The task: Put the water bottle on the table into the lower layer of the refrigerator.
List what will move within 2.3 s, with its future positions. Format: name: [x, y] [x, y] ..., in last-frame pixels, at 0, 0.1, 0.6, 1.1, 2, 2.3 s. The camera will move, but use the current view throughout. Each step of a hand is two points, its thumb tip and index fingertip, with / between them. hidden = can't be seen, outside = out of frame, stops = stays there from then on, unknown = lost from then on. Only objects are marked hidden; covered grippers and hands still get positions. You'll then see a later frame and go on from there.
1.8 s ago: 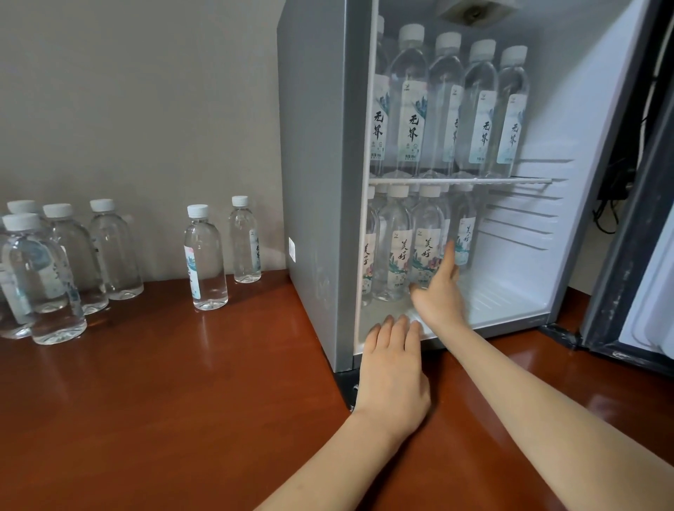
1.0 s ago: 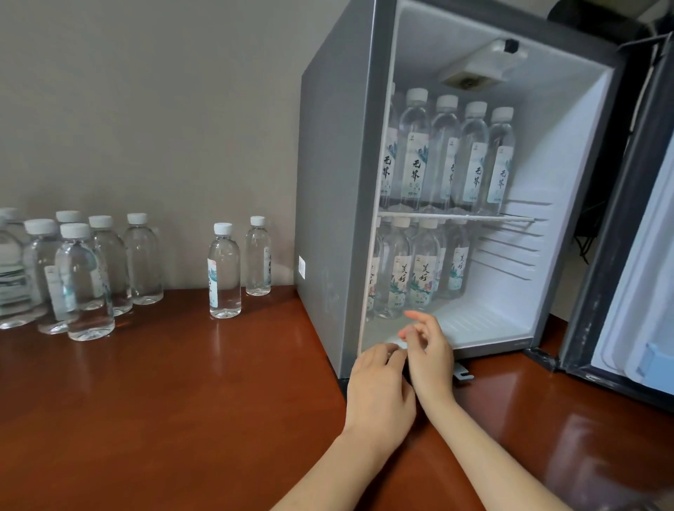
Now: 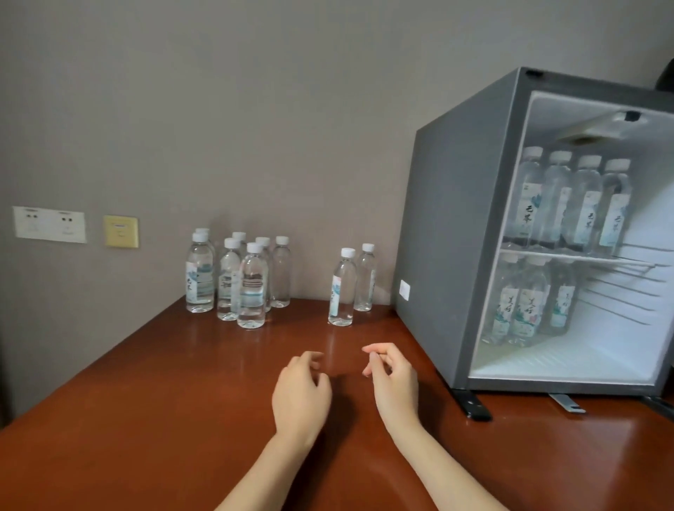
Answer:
clear water bottle with white cap and floral label: [253, 287] [253, 287] [253, 287] [253, 287] [267, 287] [276, 291]
left hand: [318, 370]/[323, 351] [297, 366]/[302, 349] [307, 344]/[313, 330] [256, 324]/[241, 308] [258, 327]/[250, 308] [259, 331]/[263, 311]
right hand: [373, 355]/[362, 353] [362, 351]/[351, 350] [351, 335]/[344, 331] [299, 321]/[296, 317] [275, 300]/[282, 294] [286, 297]/[281, 295]

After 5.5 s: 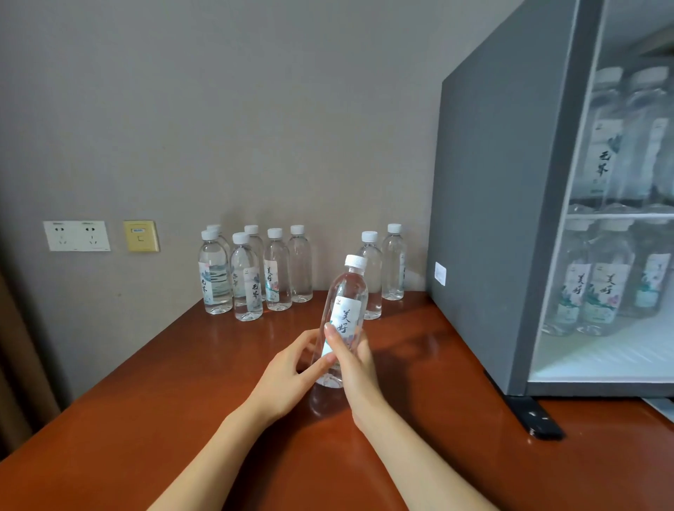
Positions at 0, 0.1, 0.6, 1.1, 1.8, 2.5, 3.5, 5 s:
clear water bottle with white cap and floral label: [342, 320] [347, 323] [385, 357] [543, 384] outside outside outside [657, 287]
right hand: [324, 328]/[330, 322] [327, 331]/[334, 326] [363, 372]/[370, 357] [512, 397]/[509, 378] [666, 379]/outside outside [649, 339]/outside [630, 323]/outside

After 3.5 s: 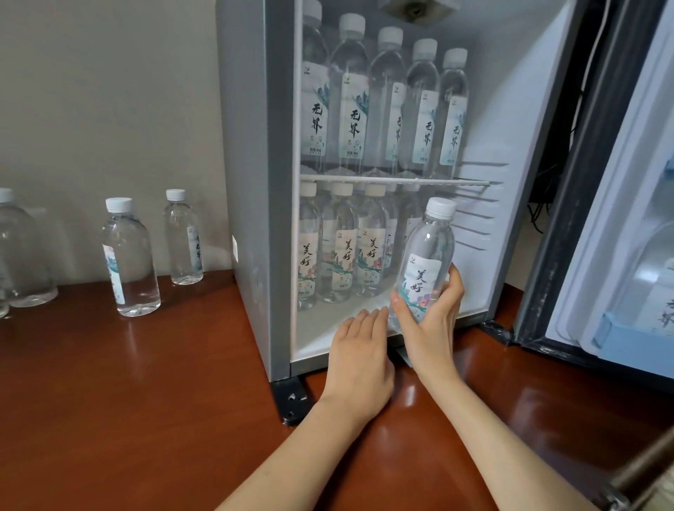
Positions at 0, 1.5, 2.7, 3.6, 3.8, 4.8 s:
clear water bottle with white cap and floral label: [424, 266] [404, 247] [407, 249] stops
left hand: [377, 367]/[380, 322] [377, 372]/[372, 339] [376, 366]/[374, 335] [363, 387]/[364, 356] [352, 398]/[356, 359] [380, 342]/[385, 329]
right hand: [392, 296]/[444, 263] [388, 282]/[425, 247] [385, 289]/[422, 268] [379, 317]/[374, 309] [373, 323]/[366, 321] [396, 290]/[424, 272]

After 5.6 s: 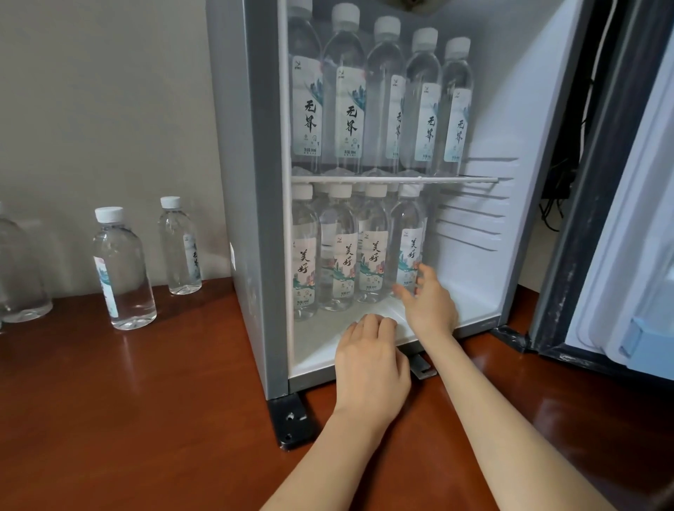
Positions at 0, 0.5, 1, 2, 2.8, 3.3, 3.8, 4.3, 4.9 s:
left hand: [391, 354]/[394, 343] [388, 360]/[393, 344] [360, 399]/[371, 365] outside outside outside outside outside outside
right hand: [394, 284]/[414, 264] [405, 290]/[416, 272] [383, 328]/[375, 325] [39, 449]/[7, 473] outside outside outside outside outside

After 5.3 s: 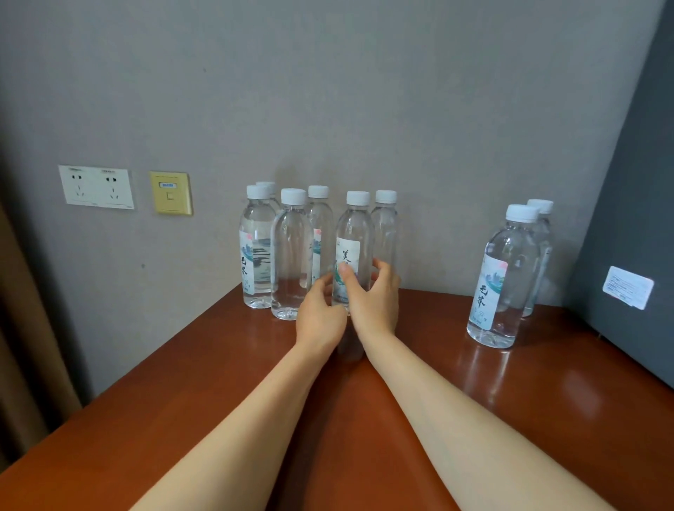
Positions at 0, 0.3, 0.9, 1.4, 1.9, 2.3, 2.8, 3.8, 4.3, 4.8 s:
clear water bottle with white cap and floral label: [353, 252] [360, 261] [379, 327] [438, 432] [440, 418] [520, 443] outside hidden hidden hidden
left hand: [338, 310]/[337, 276] [342, 314]/[342, 283] [377, 396]/[356, 353] outside/[399, 436] outside/[408, 420] outside/[460, 435] outside outside outside outside
right hand: [341, 262]/[370, 258] [359, 260]/[373, 264] [383, 325]/[375, 341] [430, 417]/[422, 440] [450, 392]/[408, 402] [520, 427]/[468, 423] outside unknown

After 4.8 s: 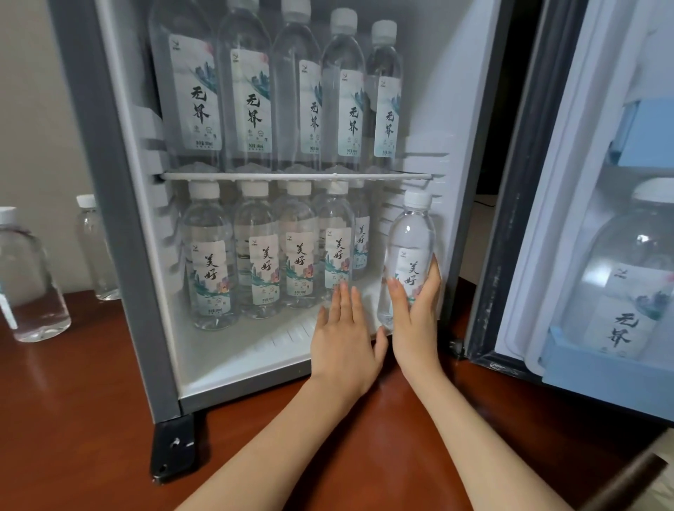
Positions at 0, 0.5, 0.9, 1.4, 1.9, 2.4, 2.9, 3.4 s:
clear water bottle with white cap and floral label: [408, 262] [402, 260] [378, 244] [369, 237] stops
left hand: [384, 325]/[354, 283] [382, 323]/[341, 280] [382, 322]/[345, 282] [381, 321]/[351, 288] [381, 324]/[355, 292] [350, 390]/[349, 363] [284, 443]/[292, 374] [50, 501]/[98, 422]
right hand: [389, 276]/[429, 247] [389, 287]/[428, 257] [368, 269]/[385, 257] [361, 262]/[380, 250] [360, 263]/[388, 250] [384, 318]/[380, 306] [338, 375]/[320, 378] [112, 410]/[102, 417]

